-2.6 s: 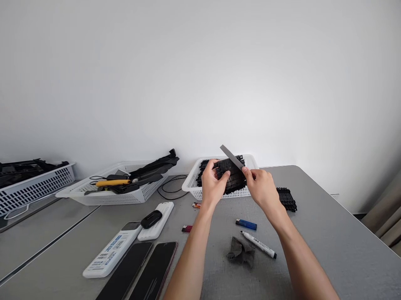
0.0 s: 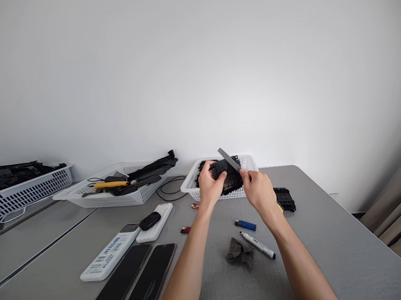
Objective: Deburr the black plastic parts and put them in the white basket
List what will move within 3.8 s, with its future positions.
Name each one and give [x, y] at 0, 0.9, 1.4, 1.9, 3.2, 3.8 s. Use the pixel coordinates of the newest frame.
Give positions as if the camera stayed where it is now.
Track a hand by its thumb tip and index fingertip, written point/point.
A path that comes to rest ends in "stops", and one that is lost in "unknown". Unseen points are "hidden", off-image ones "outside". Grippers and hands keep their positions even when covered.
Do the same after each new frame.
black plastic part: [227, 176] [226, 176] [226, 175] [232, 176] [231, 169] [234, 171]
metal file with yellow-black handle: [237, 167] [235, 167] [245, 162] [255, 158] [256, 161] [260, 153]
left hand: [225, 172]/[219, 167] [225, 173]/[219, 167] [224, 172]/[218, 166] [229, 173]/[224, 161] [225, 166]/[209, 172] [231, 169]/[226, 163]
right hand: [243, 170]/[247, 187] [241, 171]/[248, 188] [249, 166]/[256, 183] [252, 161]/[264, 177] [247, 172]/[254, 176] [265, 156]/[269, 171]

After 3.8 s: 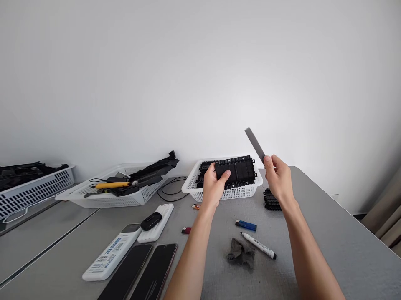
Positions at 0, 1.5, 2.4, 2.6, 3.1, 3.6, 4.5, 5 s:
metal file with yellow-black handle: [261, 153] [249, 165] [235, 172] [250, 164] [251, 163] [251, 163] [264, 155] [264, 160]
left hand: [232, 170]/[227, 163] [225, 168]/[220, 162] [229, 169]/[224, 162] [226, 168]/[220, 162] [224, 168]/[219, 161] [225, 168]/[221, 163] [223, 168]/[218, 162] [234, 172]/[231, 162]
right hand: [265, 157]/[270, 171] [254, 165]/[271, 176] [242, 171]/[259, 182] [253, 165]/[270, 178] [255, 164]/[272, 177] [256, 164]/[272, 177] [266, 158]/[276, 171] [247, 166]/[256, 168]

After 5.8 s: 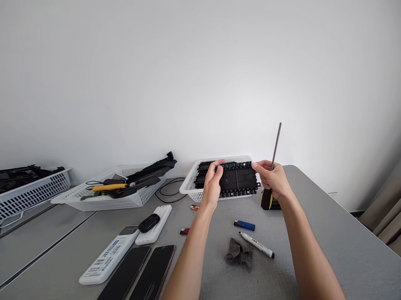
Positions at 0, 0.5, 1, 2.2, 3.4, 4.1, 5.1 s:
black plastic part: [237, 178] [233, 169] [234, 179] [230, 177] [228, 176] stops
metal file with yellow-black handle: [274, 158] [265, 160] [261, 159] [239, 165] [241, 164] [260, 157] [264, 158]
left hand: [222, 165]/[225, 162] [220, 164]/[216, 164] [234, 173]/[230, 166] [228, 171]/[221, 165] [225, 171]/[218, 164] [230, 170]/[224, 165] [231, 170]/[221, 165]
right hand: [252, 164]/[255, 169] [248, 167]/[252, 166] [250, 162]/[249, 170] [243, 168]/[252, 186] [246, 167]/[256, 184] [255, 160]/[264, 175] [253, 162]/[256, 171]

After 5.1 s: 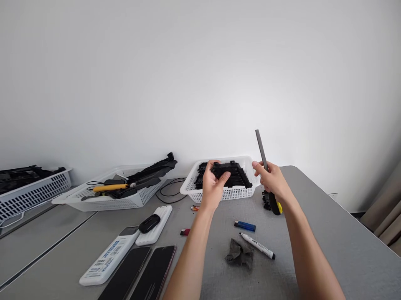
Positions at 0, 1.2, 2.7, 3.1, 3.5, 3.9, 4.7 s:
black plastic part: [229, 174] [231, 166] [233, 169] [233, 171] [232, 170] [234, 170] [226, 172]
metal file with yellow-black handle: [264, 159] [262, 155] [243, 177] [242, 177] [243, 178] [242, 177] [250, 174]
left hand: [231, 171]/[221, 166] [223, 168]/[221, 163] [228, 172]/[220, 167] [228, 173]/[221, 168] [227, 173]/[221, 168] [231, 173]/[221, 168] [225, 171]/[214, 165]
right hand: [253, 163]/[256, 172] [263, 157]/[261, 171] [245, 176]/[265, 183] [245, 177]/[264, 184] [246, 177]/[265, 184] [246, 176]/[264, 183] [253, 174]/[271, 182]

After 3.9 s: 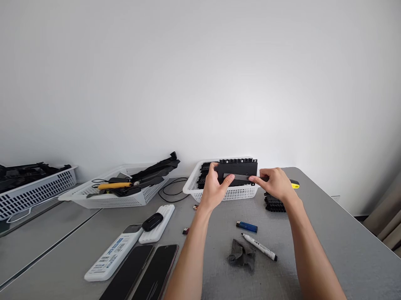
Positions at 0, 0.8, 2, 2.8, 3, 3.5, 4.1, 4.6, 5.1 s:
black plastic part: [237, 171] [229, 172] [230, 171] [243, 163] [243, 166] [232, 179] [228, 178] stops
metal file with yellow-black handle: [246, 178] [253, 175] [260, 160] [251, 163] [256, 166] [245, 172] [246, 175] stops
left hand: [234, 173]/[225, 168] [229, 171]/[218, 165] [223, 169]/[218, 165] [247, 180]/[240, 177] [246, 185]/[246, 184] [236, 181]/[223, 166] [228, 178]/[214, 174] stops
right hand: [249, 177]/[267, 184] [257, 174]/[275, 183] [260, 165]/[271, 177] [244, 167]/[245, 171] [245, 169]/[244, 166] [239, 183]/[234, 179] [250, 171]/[265, 180] [245, 175]/[269, 182] [247, 173]/[269, 181]

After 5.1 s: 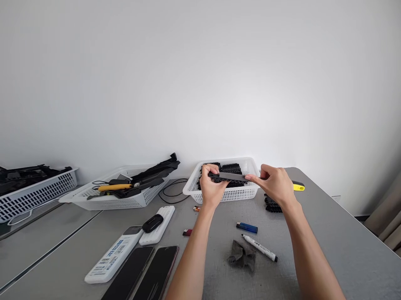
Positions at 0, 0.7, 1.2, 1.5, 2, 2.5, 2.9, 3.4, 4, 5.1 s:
black plastic part: [227, 180] [227, 180] [228, 180] [228, 179] [230, 178] [234, 180] [237, 181] [241, 167] [231, 176] [231, 178]
metal file with yellow-black handle: [242, 178] [241, 178] [243, 177] [245, 177] [255, 168] [252, 171] [251, 171] [274, 161] [270, 161] [246, 180]
left hand: [227, 178]/[213, 175] [228, 178]/[213, 175] [227, 178]/[214, 175] [227, 178]/[214, 174] [228, 178]/[215, 174] [234, 180]/[222, 176] [233, 182]/[227, 179] [241, 183]/[232, 164] [231, 176]/[224, 169] [230, 177]/[224, 176]
right hand: [246, 174]/[268, 181] [245, 174]/[267, 182] [247, 174]/[269, 181] [249, 174]/[271, 181] [251, 172]/[267, 179] [243, 177]/[255, 181] [244, 175]/[255, 178] [255, 168]/[258, 159] [255, 166]/[260, 175] [248, 177]/[269, 186]

